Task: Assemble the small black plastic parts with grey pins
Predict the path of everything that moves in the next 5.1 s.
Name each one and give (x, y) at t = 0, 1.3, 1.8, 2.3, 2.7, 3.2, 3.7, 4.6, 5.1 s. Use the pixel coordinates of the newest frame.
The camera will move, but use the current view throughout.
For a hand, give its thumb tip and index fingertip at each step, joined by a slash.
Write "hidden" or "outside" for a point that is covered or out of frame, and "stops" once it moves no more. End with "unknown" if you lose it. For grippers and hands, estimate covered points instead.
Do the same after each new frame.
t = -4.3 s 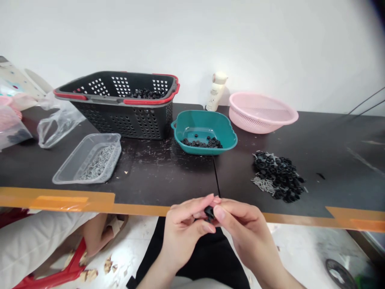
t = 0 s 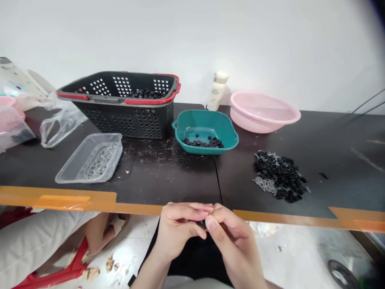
black plastic wheel assembly: (203, 224) (202, 220) (190, 197) (179, 183) (172, 174) stops
small black plastic part: hidden hidden hidden hidden hidden (215, 128) (208, 194) (204, 209) (205, 210)
left hand: (214, 240)/(207, 218) (212, 234)/(216, 212) (187, 198)/(192, 193) (180, 168)/(178, 165) (205, 133)/(203, 129) (217, 132)/(215, 127) (214, 200)/(210, 194) (215, 214)/(209, 209) (215, 215)/(210, 214)
right hand: (207, 217)/(205, 239) (206, 214)/(202, 233) (198, 201)/(188, 198) (222, 189)/(214, 188) (230, 191)/(221, 189) (263, 168)/(261, 173) (262, 165)/(262, 173) (218, 212)/(227, 221) (217, 215)/(225, 226)

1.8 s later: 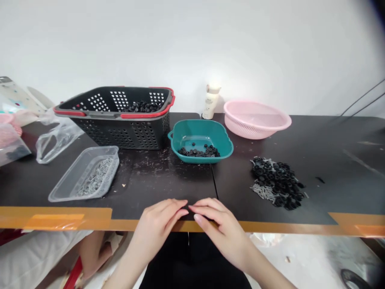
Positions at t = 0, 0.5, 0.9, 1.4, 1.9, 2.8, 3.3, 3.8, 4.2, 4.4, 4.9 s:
black plastic wheel assembly: (188, 210) (176, 195) (170, 186) stops
small black plastic part: hidden hidden hidden (209, 138) (206, 206) (202, 223) (203, 224) (198, 213) (195, 214) (204, 216) (218, 217)
round black plastic cap: hidden hidden hidden hidden hidden hidden hidden hidden hidden (250, 185) (226, 215)
left hand: (184, 212)/(190, 206) (176, 180)/(175, 176) (201, 142)/(199, 139) (212, 143)/(210, 137) (212, 212)/(207, 207) (213, 229)/(207, 223) (213, 229)/(208, 229) (201, 212)/(201, 208) (197, 214)/(196, 205) (211, 218)/(207, 212) (227, 220)/(221, 217)
right hand: (196, 215)/(185, 211) (220, 200)/(212, 198) (228, 202)/(219, 200) (260, 175)/(259, 180) (259, 173)/(259, 180) (215, 226)/(225, 236) (215, 229)/(223, 242) (252, 169)/(248, 164) (249, 168)/(245, 169) (255, 186)/(246, 179) (232, 215)/(229, 209)

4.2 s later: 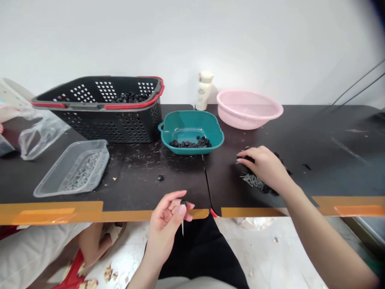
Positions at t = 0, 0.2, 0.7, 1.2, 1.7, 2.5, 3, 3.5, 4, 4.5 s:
small black plastic part: (183, 203) (191, 204) (203, 202) (198, 205) (197, 202) (201, 204) (201, 206) (203, 207) (205, 214) (206, 215)
round black plastic cap: hidden (236, 173) (210, 200) (203, 201) (199, 201) (203, 204) (204, 205) (206, 207) (208, 213) (208, 215)
left hand: (184, 203)/(185, 195) (198, 206)/(194, 201) (212, 207)/(206, 204) (205, 208)/(198, 207) (198, 201)/(193, 210) (198, 202)/(198, 200) (207, 206)/(202, 203) (210, 208)/(204, 205) (210, 216)/(208, 205) (208, 216)/(209, 207)
right hand: (238, 158)/(236, 159) (240, 174)/(233, 168) (215, 201)/(214, 196) (206, 201)/(207, 202) (195, 212)/(199, 202) (204, 209)/(204, 206) (205, 203)/(197, 203) (205, 202)/(200, 207) (210, 212)/(209, 216) (206, 211)/(212, 223)

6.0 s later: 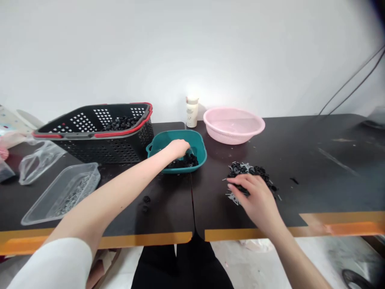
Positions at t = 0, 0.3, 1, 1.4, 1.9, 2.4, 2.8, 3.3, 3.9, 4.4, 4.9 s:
small black plastic part: hidden hidden (176, 216) (175, 222) (166, 232) (162, 234) (158, 235) (168, 224) (159, 205) (149, 207) (139, 215)
grey pin: hidden hidden (179, 215) hidden hidden hidden hidden (171, 225) (165, 204) hidden hidden
round black plastic cap: hidden hidden hidden hidden hidden hidden hidden (222, 178) (171, 200) (154, 207) (145, 215)
left hand: (191, 154)/(190, 150) (192, 153)/(191, 149) (180, 221)/(175, 218) (179, 225)/(176, 224) (170, 235)/(165, 240) (151, 253)/(156, 252) (156, 240)/(167, 227) (169, 222)/(171, 219) (165, 205)/(158, 199) (155, 208)/(148, 207) (151, 222)/(136, 215)
right hand: (229, 185)/(226, 182) (228, 176)/(226, 178) (182, 218)/(179, 217) (183, 224)/(184, 227) (171, 234)/(169, 240) (183, 231)/(185, 220) (233, 169)/(236, 165) (222, 179)/(222, 174) (172, 205)/(162, 192) (151, 219)/(155, 202) (146, 227)/(161, 206)

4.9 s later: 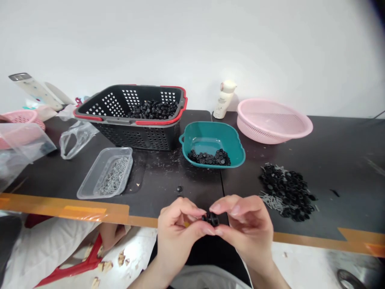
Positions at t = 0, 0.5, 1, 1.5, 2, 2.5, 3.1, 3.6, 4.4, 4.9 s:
small black plastic part: (206, 218) (208, 217) (208, 223) (210, 217) (213, 211) (213, 220) (209, 218) (208, 222) (200, 218) (196, 194)
round black plastic cap: (214, 219) (215, 219) (211, 224) (213, 215) (216, 211) (214, 220) (210, 218) (209, 222) (201, 218) (196, 194)
left hand: (221, 227)/(207, 219) (218, 225)/(205, 221) (223, 246)/(198, 224) (228, 233)/(207, 225) (216, 219)/(216, 226) (218, 230)/(228, 208) (211, 226)/(219, 216) (214, 228)/(210, 233) (203, 218)/(197, 231) (192, 200)/(193, 205)
right hand: (213, 230)/(235, 215) (215, 229)/(236, 218) (214, 230)/(232, 223) (214, 224)/(226, 213) (220, 214)/(224, 208) (218, 222)/(222, 219) (215, 217)/(221, 219) (213, 222)/(217, 224) (208, 220)/(204, 216) (196, 198)/(191, 195)

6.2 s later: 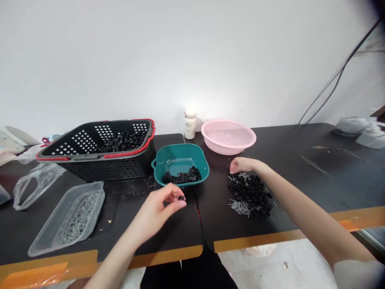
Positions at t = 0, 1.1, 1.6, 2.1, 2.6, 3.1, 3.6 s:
small black plastic part: (182, 198) (168, 225) (172, 229) (181, 225) (172, 227) (171, 228) (173, 226)
grey pin: hidden (168, 222) (170, 224) (172, 225) (175, 226) (174, 228) (176, 226)
round black plastic cap: hidden hidden hidden hidden (219, 187) (198, 203) hidden
left hand: (184, 201)/(183, 201) (174, 228)/(166, 224) (178, 230)/(172, 232) (182, 225)/(181, 220) (174, 225)/(170, 225) (174, 229)/(170, 228) (175, 225)/(172, 225)
right hand: (226, 167)/(226, 166) (172, 221)/(168, 226) (173, 229)/(167, 231) (230, 184)/(230, 183) (219, 188)/(217, 187) (199, 206)/(194, 202) (238, 185)/(236, 186)

